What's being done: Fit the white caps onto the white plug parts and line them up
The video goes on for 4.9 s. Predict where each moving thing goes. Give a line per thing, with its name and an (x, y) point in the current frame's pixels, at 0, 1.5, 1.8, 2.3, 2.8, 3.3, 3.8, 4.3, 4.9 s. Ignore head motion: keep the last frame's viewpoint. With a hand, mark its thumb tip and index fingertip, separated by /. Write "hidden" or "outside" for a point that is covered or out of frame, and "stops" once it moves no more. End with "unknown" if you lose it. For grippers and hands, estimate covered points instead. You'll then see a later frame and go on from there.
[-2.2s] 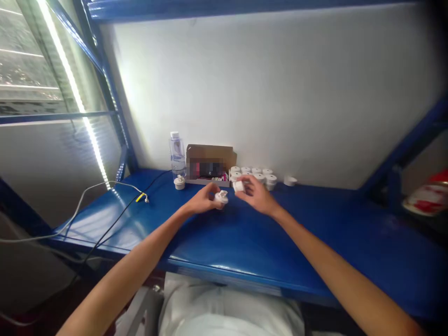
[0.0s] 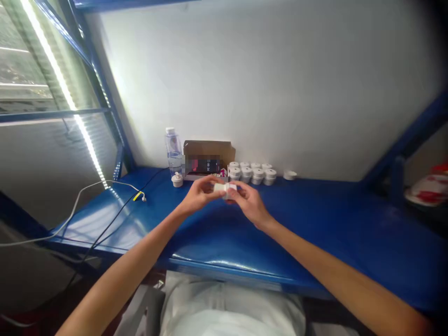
left hand: (226, 190)/(224, 187) (230, 201)/(229, 190) (226, 186)/(223, 190) (224, 183)/(222, 189) stops
right hand: (229, 190)/(227, 187) (232, 184)/(228, 196) (228, 193)/(228, 188) (228, 189)/(228, 188) (232, 185)/(229, 186) (228, 195)/(229, 182) (234, 180)/(230, 199) (234, 182)/(232, 185) (228, 191)/(229, 189)

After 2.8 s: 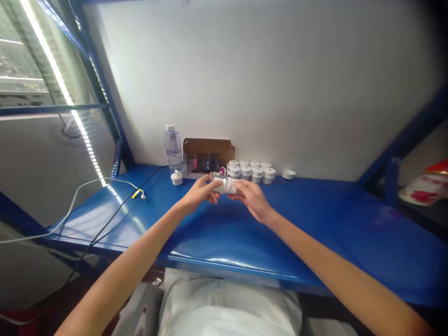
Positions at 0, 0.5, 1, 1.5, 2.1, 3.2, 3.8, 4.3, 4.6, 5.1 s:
white plug part: (221, 186) (218, 187) (221, 189) (220, 188) (218, 187) (220, 191) (218, 189) (227, 190) (226, 189) (289, 193)
white cap: (232, 187) (229, 187) (232, 189) (230, 190) (228, 188) (230, 192) (229, 189) (237, 190) (236, 188) (287, 187)
left hand: (222, 181)/(216, 186) (220, 180)/(220, 186) (224, 183)/(219, 189) (222, 182)/(223, 187) (221, 182)/(222, 187) (224, 184)/(220, 190) (221, 182)/(222, 190) (232, 195)/(226, 187) (228, 195)/(224, 189) (204, 182)/(208, 180)
right hand: (232, 184)/(229, 184) (228, 193)/(228, 180) (234, 179)/(230, 197) (234, 180)/(231, 183) (228, 189)/(229, 188) (231, 183)/(226, 191) (227, 195)/(227, 184) (236, 178)/(233, 192) (236, 179)/(234, 192) (283, 182)/(291, 189)

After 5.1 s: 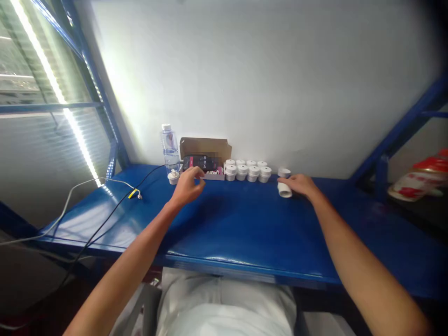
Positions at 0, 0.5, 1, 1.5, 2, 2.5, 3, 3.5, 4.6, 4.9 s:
white plug part: (285, 191) (282, 173) (281, 172) (274, 172) stops
white cap: (282, 185) (275, 172) (273, 172) (274, 165) stops
white plug part: (173, 177) hidden hidden hidden (175, 176) (217, 192) (219, 195) (218, 188) (217, 189) (216, 191)
white cap: (284, 173) hidden hidden hidden hidden (239, 177) (227, 191) (229, 188) (226, 186) (225, 190)
left hand: (202, 181)/(205, 179) (187, 171)/(187, 171) (186, 171)/(186, 171) (186, 171)/(185, 171) (180, 181)/(176, 173) (216, 198)/(215, 188) (224, 205)/(220, 187) (222, 190)/(220, 188) (222, 186)/(219, 188) (219, 183)/(220, 190)
right hand: (279, 180)/(287, 188) (274, 176)/(279, 174) (278, 176)/(284, 168) (279, 177)/(274, 166) unknown

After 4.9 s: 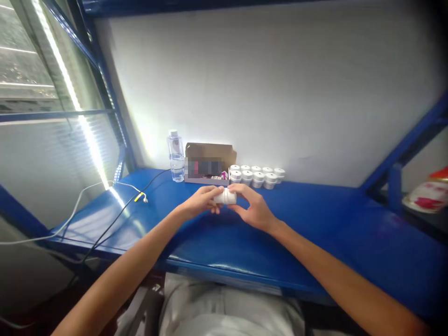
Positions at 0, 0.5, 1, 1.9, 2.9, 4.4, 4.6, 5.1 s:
white plug part: (221, 197) (225, 194) (227, 198) (232, 202) (282, 184) stops
white cap: (231, 197) (235, 194) (237, 198) (238, 194) (283, 177) stops
left hand: (224, 188)/(225, 196) (229, 194)/(226, 192) (234, 205)/(228, 195) (232, 206)/(227, 201) (221, 203)/(219, 203) (206, 187)/(208, 178) stops
right hand: (230, 206)/(229, 194) (234, 191)/(232, 192) (233, 189)/(231, 197) (236, 195)/(234, 189) (286, 185)/(287, 188) (255, 199)/(254, 201) (255, 199)/(253, 201) (270, 181)/(269, 181)

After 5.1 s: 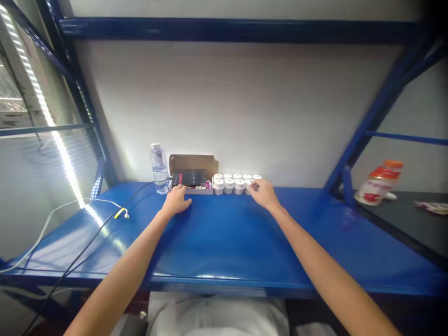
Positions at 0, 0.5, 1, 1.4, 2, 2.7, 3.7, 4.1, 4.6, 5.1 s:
white plug part: (257, 183) (257, 183) (257, 183) (257, 183) (257, 183) (257, 183) (257, 183) (257, 183) (260, 187) (259, 202)
white cap: (257, 176) (257, 176) (257, 176) (257, 176) (257, 176) (257, 176) (257, 176) (257, 176) (259, 182) (261, 193)
white plug part: (261, 191) (261, 191) (233, 207) (218, 204) (220, 210) (220, 209) (203, 194) (200, 200) (189, 198) (169, 191)
white cap: (261, 185) (260, 185) (238, 202) (226, 202) (227, 207) (226, 207) (267, 186) stops
left hand: (190, 199)/(190, 189) (194, 200)/(194, 193) (214, 214)/(213, 204) (224, 214)/(224, 199) (226, 218)/(225, 208) (228, 217)/(221, 208) (204, 191)/(202, 195) (202, 206)/(200, 195) (191, 203)/(188, 194) (174, 197)/(168, 188)
right hand: (251, 189)/(250, 189) (259, 194)/(263, 179) (233, 195)/(241, 205) (224, 191)/(221, 207) (220, 196)/(222, 211) (221, 195)/(222, 210) (264, 190)/(268, 192) (267, 190)/(271, 184) (259, 190)/(260, 181) (253, 196)/(260, 194)

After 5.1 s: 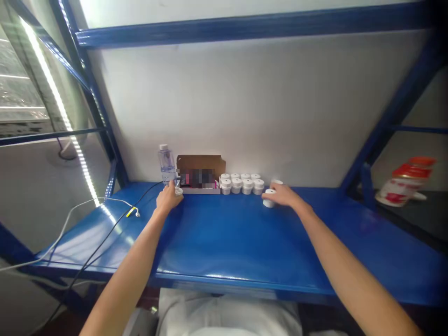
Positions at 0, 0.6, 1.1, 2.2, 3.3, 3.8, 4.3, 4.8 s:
white plug part: (269, 202) (224, 203) (196, 187) (189, 193) stops
white cap: (270, 192) (233, 203) (254, 183) (285, 188) stops
white plug part: (258, 190) (258, 190) hidden (259, 191) (202, 190) (209, 192) (213, 195) (213, 196)
white cap: (258, 184) (258, 184) hidden (259, 184) (264, 183) (269, 188) (267, 184) (267, 184)
left hand: (183, 195)/(177, 187) (231, 206)/(225, 203) (197, 182)/(198, 187) (189, 195)/(186, 185) (201, 183)/(202, 189) (209, 186)/(210, 194) (214, 187)/(212, 196) (215, 197)/(210, 194)
right hand: (262, 195)/(269, 194) (229, 192)/(226, 204) (252, 188)/(249, 179) (260, 194)/(258, 179) (261, 187)/(261, 179) (268, 192)/(272, 179) (264, 195)/(267, 181) (263, 195)/(267, 181)

